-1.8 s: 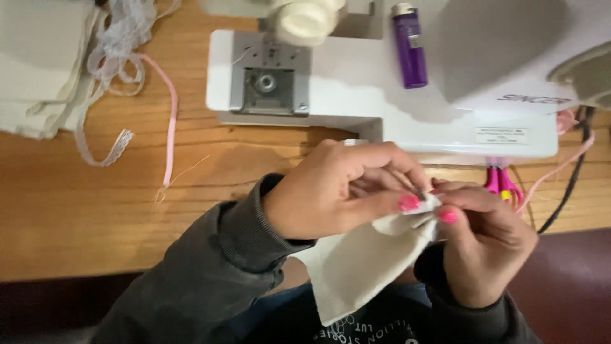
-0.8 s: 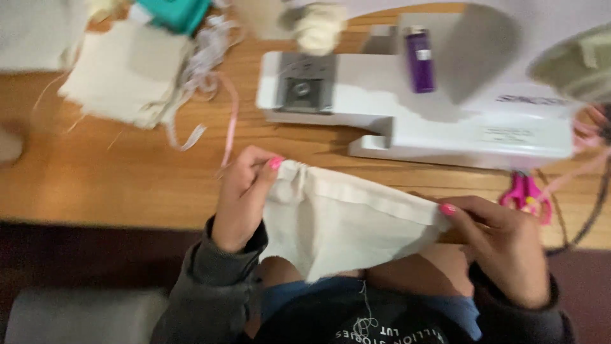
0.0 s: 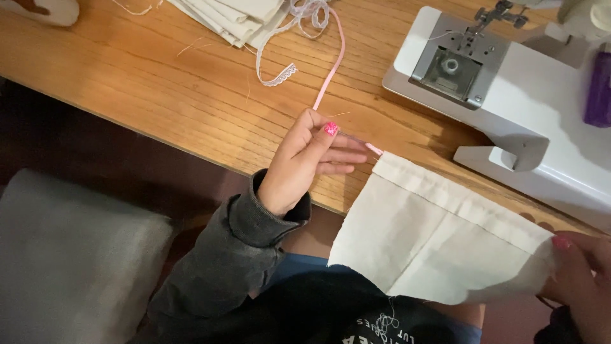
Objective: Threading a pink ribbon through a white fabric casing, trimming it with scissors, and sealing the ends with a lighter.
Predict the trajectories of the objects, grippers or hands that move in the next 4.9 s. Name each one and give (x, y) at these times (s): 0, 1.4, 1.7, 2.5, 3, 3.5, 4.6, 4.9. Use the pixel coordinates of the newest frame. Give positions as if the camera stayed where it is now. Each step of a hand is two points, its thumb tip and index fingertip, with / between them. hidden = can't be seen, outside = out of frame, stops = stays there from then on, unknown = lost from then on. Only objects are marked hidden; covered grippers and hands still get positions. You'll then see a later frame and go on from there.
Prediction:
white fabric piece: (439, 237) (386, 219) (387, 221) (382, 216) (381, 221) stops
pink ribbon: (374, 149) (389, 142) (384, 146) (395, 155) (404, 155) (404, 157) (401, 146) (395, 156)
dark bobby pin: hidden (380, 136) (378, 139) (384, 159) (394, 158) (393, 161) (390, 149) (396, 153)
left hand: (332, 125)/(335, 136) (368, 141)/(367, 143) (372, 137)/(368, 145) (371, 162)/(373, 160) (373, 162)/(373, 168) (372, 163)/(369, 174) (377, 159)/(377, 167) (389, 156)/(387, 164)
right hand: (561, 242)/(552, 240) (393, 157)/(392, 164) (392, 163)/(387, 166) (399, 148)/(397, 149) (385, 165)/(382, 160) (384, 164)/(385, 159) (398, 154)/(393, 160) (396, 158)/(392, 163)

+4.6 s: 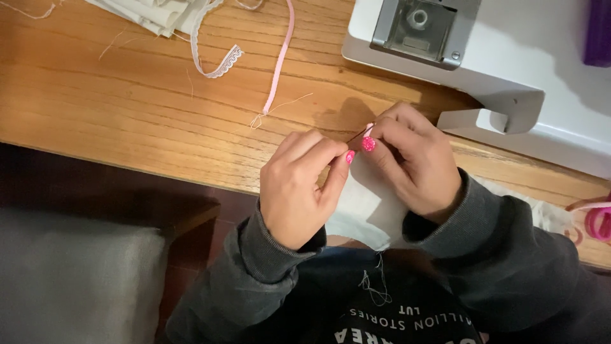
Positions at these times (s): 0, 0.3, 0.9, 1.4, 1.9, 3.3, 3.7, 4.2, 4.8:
white fabric piece: (368, 208) (367, 211) (367, 203) (425, 199) (468, 227) stops
pink ribbon: (368, 131) (364, 143) (349, 131) (349, 131) (349, 131) outside outside (608, 225) outside
dark bobby pin: (358, 136) (364, 141) (238, 78) (220, 78) stops
pink-handled scissors: (599, 222) (599, 222) (599, 222) (599, 222) (599, 222) outside outside (598, 338) outside
left hand: (343, 151)/(345, 160) (355, 148)/(355, 156) (222, 94)/(205, 101) (394, 226)/(407, 169) outside outside outside outside outside
right hand: (367, 139)/(364, 145) (367, 145)/(364, 149) (384, 128)/(373, 113) outside outside outside outside outside outside/(558, 278)

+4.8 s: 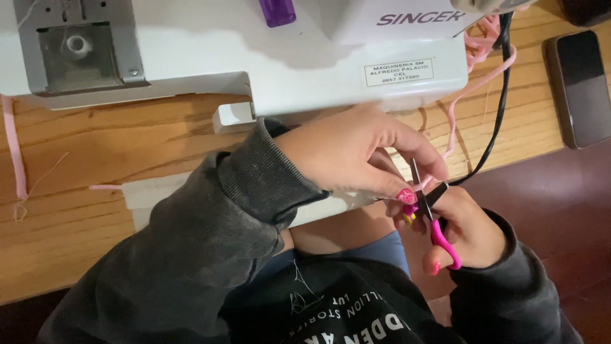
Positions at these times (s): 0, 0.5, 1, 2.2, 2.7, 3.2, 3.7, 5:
pink ribbon: (422, 184) (424, 187) (421, 189) (385, 183) (394, 179) (130, 185) (388, 182) (407, 191)
pink-handled scissors: (427, 212) (430, 208) (426, 206) (522, 117) (500, 109) (500, 99) stops
purple lighter: (278, 11) (278, 11) (278, 11) (278, 11) (278, 11) outside (522, 171) (428, 216)
left hand: (405, 190)/(440, 182) (418, 199)/(424, 192) (414, 202)/(418, 196) (373, 178)/(396, 187) (403, 180)/(396, 170) (390, 177)/(393, 174) (387, 181)/(389, 181) (392, 188)/(402, 176)
right hand: (437, 269)/(396, 220) (455, 256)/(409, 236) (452, 259)/(381, 222) (494, 125)/(544, 149) (496, 116)/(495, 110) outside (523, 190)/(534, 132) (443, 211)/(435, 196)

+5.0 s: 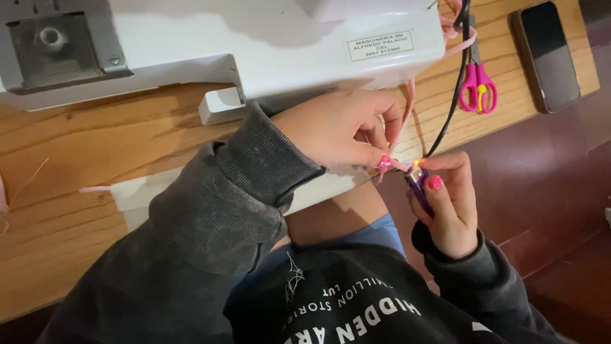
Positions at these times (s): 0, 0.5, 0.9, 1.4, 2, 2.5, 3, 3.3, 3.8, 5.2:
white fabric piece: (320, 189) (320, 189) (320, 189) (320, 189) (320, 189) (320, 189) (319, 179) (338, 195) outside (305, 243)
pink ribbon: (399, 165) (401, 167) (402, 164) (402, 165) (401, 165) (392, 162) (375, 139) (407, 165) hidden outside
purple lighter: (421, 189) (423, 196) (423, 188) (425, 187) (433, 191) (504, 98) (453, 76) (460, 83) stops
left hand: (386, 160)/(394, 148) (383, 160)/(394, 144) (386, 159)/(397, 143) (386, 161)/(396, 145) (382, 159)/(390, 144) (384, 162)/(380, 146) (343, 135)/(352, 129) (363, 158)/(356, 173) outside outside/(160, 327)
right hand: (435, 180)/(426, 168) (439, 180)/(427, 168) (436, 180)/(424, 169) (439, 180)/(426, 170) (446, 179)/(432, 153) (510, 112)/(500, 101) (458, 104)/(481, 66) (432, 154)/(430, 133) (532, 71)/(539, 47) (418, 141)/(434, 122)

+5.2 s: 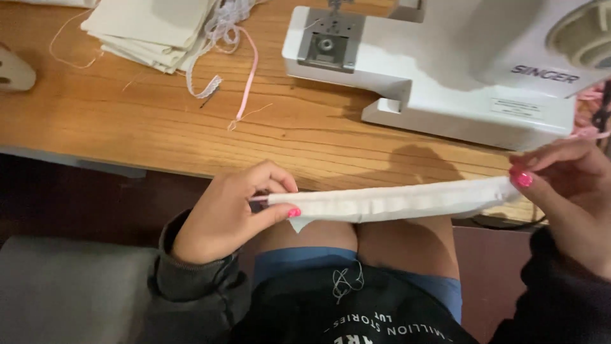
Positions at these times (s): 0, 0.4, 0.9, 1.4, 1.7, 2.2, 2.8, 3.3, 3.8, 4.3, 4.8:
white fabric piece: (391, 203) (349, 212) (349, 249) (363, 252) (401, 232) (402, 234) (407, 229) (404, 231) (408, 235) (380, 229) (376, 204)
pink ribbon: (259, 199) (311, 221) (312, 222) (331, 219) (353, 200) (378, 212) (379, 213) (382, 211) (355, 212) (319, 187) (351, 176)
left hand: (296, 208)/(293, 194) (323, 223)/(312, 198) (340, 250)/(338, 235) (355, 243)/(352, 230) (369, 226)/(364, 228) (396, 241)/(389, 241) (400, 232)/(395, 220) (400, 231)/(396, 223) (365, 232)/(321, 217) (343, 208)/(295, 199) (367, 196)/(326, 185)
right hand: (511, 176)/(530, 164) (399, 231)/(399, 191) (383, 302)/(381, 282) (418, 280)/(425, 268) (437, 231)/(443, 239) (410, 241)/(414, 234) (413, 230)/(421, 234) (408, 231)/(416, 233) (425, 267)/(450, 230) (433, 234)/(437, 232) (389, 193)/(387, 178)

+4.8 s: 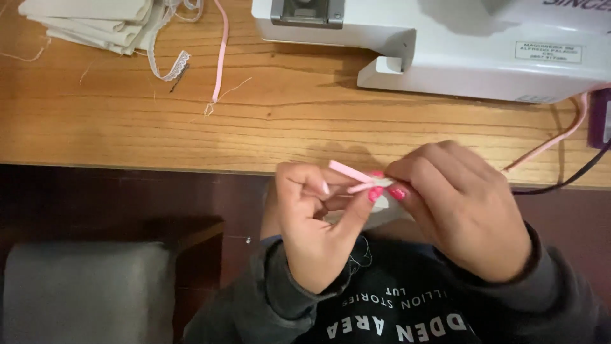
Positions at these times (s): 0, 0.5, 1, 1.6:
white fabric piece: (382, 203) (398, 174) (440, 150) (453, 155)
pink ribbon: (350, 173) (400, 71) outside outside
left hand: (371, 197)/(321, 188) (368, 231)/(361, 210) (359, 293)/(311, 224) (381, 261)/(350, 249)
right hand: (397, 192)/(393, 170) (454, 83)/(447, 80) (536, 53)/(549, 23) (567, 63)/(530, 61)

